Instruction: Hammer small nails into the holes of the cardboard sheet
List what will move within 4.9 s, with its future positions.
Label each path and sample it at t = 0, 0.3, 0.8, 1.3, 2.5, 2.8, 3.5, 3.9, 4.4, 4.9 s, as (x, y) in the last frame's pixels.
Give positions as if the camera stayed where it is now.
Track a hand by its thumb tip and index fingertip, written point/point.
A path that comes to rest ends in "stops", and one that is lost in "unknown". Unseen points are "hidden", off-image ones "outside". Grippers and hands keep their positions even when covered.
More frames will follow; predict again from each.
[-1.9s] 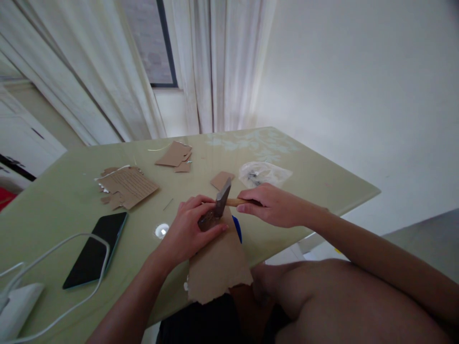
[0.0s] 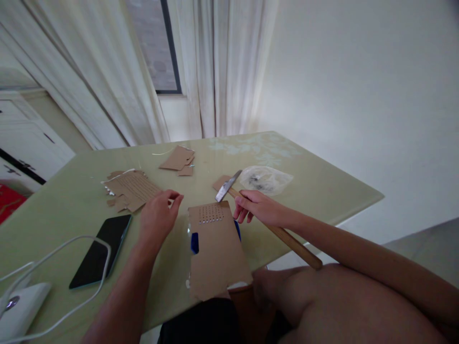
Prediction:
hammer with wooden handle: (247, 206) (246, 206) (247, 200) (245, 201) (238, 199) (236, 202) (235, 204) (234, 207) (235, 204) (231, 207)
small nail: (172, 206) (172, 206) (206, 206) (217, 212) (219, 215) (221, 217) (221, 219) hidden hidden hidden
left hand: (181, 198)/(180, 199) (167, 207)/(169, 210) (202, 203)/(201, 204) (217, 216)/(218, 217) (218, 218)/(219, 222) (219, 219)/(220, 224) (220, 220)/(221, 223) (226, 227)/(221, 214) (224, 227)/(221, 205) (218, 234)/(214, 207)
right hand: (232, 199)/(238, 210) (230, 200)/(237, 212) (236, 196)/(240, 207) (233, 199)/(238, 208) (237, 205)/(253, 211) (237, 206)/(255, 213) (237, 206)/(252, 212) (238, 210)/(249, 216) (236, 211)/(248, 217) (232, 212)/(244, 218)

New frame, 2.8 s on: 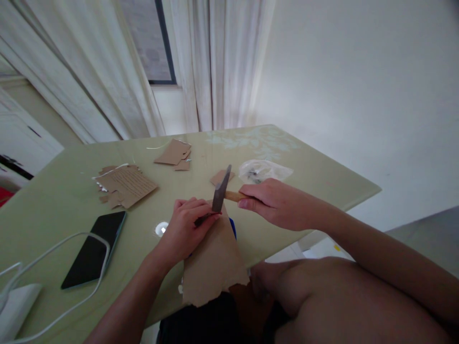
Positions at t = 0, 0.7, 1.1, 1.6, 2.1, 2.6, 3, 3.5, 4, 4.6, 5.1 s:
hammer with wooden handle: (235, 197) (234, 199) (233, 202) (235, 199) (230, 202) (217, 212) (217, 209) (233, 183) (236, 185) (240, 184) hidden
perforated cardboard sheet: (214, 256) (214, 256) (215, 257) (215, 256) (216, 256) (215, 257) (216, 255) (214, 249) (212, 249) (206, 249) (204, 209)
left hand: (217, 215)/(219, 220) (219, 215)/(220, 218) (225, 222)/(219, 209) (223, 222)/(219, 201) (217, 230)/(212, 202) (212, 235)/(208, 206) (211, 233)/(208, 206) (189, 214)/(181, 194) (201, 218)/(199, 219) (181, 215)/(187, 226) unknown
right hand: (236, 201)/(255, 208) (237, 201)/(252, 207) (237, 205)/(248, 211) (235, 207)/(247, 212) (231, 207)/(243, 213) (220, 216)/(226, 219) (218, 215)/(221, 216) (229, 188)/(233, 192) (231, 182)/(232, 181) (217, 180)/(215, 194) (215, 171)/(208, 172)

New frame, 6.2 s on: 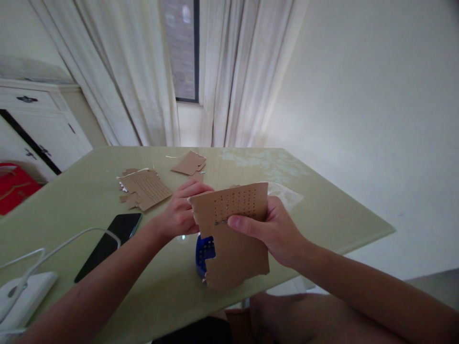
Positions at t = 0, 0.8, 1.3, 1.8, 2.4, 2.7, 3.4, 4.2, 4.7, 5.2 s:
perforated cardboard sheet: (233, 234) (238, 220) (241, 213) (239, 216) (239, 219) (237, 225) (237, 230) (236, 217) (237, 219) (235, 212)
small nail: hidden hidden (204, 189) (183, 210) (184, 209) hidden hidden hidden hidden hidden
few small nails: hidden hidden hidden hidden hidden hidden hidden hidden (208, 204) (182, 206)
left hand: (217, 222)/(207, 219) (221, 204)/(230, 188) (205, 190)/(204, 193) (189, 213)/(177, 214) (200, 194)/(194, 195) (224, 199)/(222, 198) (225, 201)/(213, 210) (216, 189)/(221, 173) (212, 192)/(216, 193) (186, 203)/(183, 204)
right hand: (228, 221)/(226, 208) (235, 194)/(233, 188) (237, 189)/(239, 187) (235, 191)/(237, 190) (238, 192)/(237, 190) (239, 194)/(236, 191) (238, 196)/(235, 194) (236, 189)/(236, 187) (235, 190)/(235, 188) (240, 187)/(238, 187)

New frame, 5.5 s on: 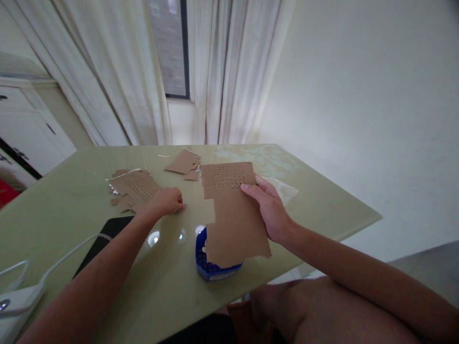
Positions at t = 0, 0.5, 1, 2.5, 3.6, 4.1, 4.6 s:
perforated cardboard sheet: (235, 214) (231, 227) (224, 223) (235, 205) (225, 236) (216, 240) (226, 215)
left hand: (183, 206)/(179, 207) (213, 200)/(218, 204) (218, 193)/(218, 196) (187, 208)/(183, 210) unknown
right hand: (239, 185)/(236, 181) (239, 188)/(232, 181) (235, 188)/(231, 179) (240, 179)/(238, 175) (237, 192)/(225, 179) (233, 198)/(225, 174) (237, 184)/(238, 163)

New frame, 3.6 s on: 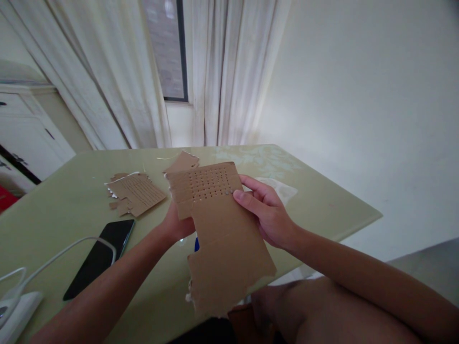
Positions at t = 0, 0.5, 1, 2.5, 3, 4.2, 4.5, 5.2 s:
perforated cardboard sheet: (222, 237) (212, 241) (225, 216) (229, 260) (229, 263) (224, 266) stops
right hand: (233, 192)/(223, 180) (230, 199)/(223, 175) (234, 185)/(235, 164) (225, 223)/(229, 219) (224, 226)/(236, 225) (220, 230)/(236, 229) (222, 218)/(237, 228) (239, 201)/(240, 197)

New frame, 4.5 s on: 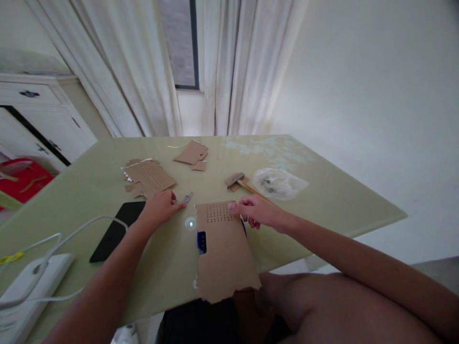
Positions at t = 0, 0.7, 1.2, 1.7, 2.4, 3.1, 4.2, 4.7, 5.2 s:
hammer with wooden handle: (250, 189) (248, 189) (259, 188) (256, 198) (250, 197) (249, 198) (249, 198) (251, 195) (227, 204)
small nail: hidden hidden (179, 194) (191, 193) (209, 220) stops
left hand: (184, 203)/(175, 201) (179, 203)/(178, 204) (183, 193)/(183, 196) (196, 189)/(193, 188) (208, 214)/(207, 218) stops
right hand: (226, 206)/(241, 216) (246, 191)/(246, 187) (248, 183)/(252, 190) (235, 189)/(248, 198) (232, 191)/(246, 203) (231, 193)/(244, 203) (229, 204)/(241, 197) (236, 187)/(242, 198) (223, 207)/(242, 216)

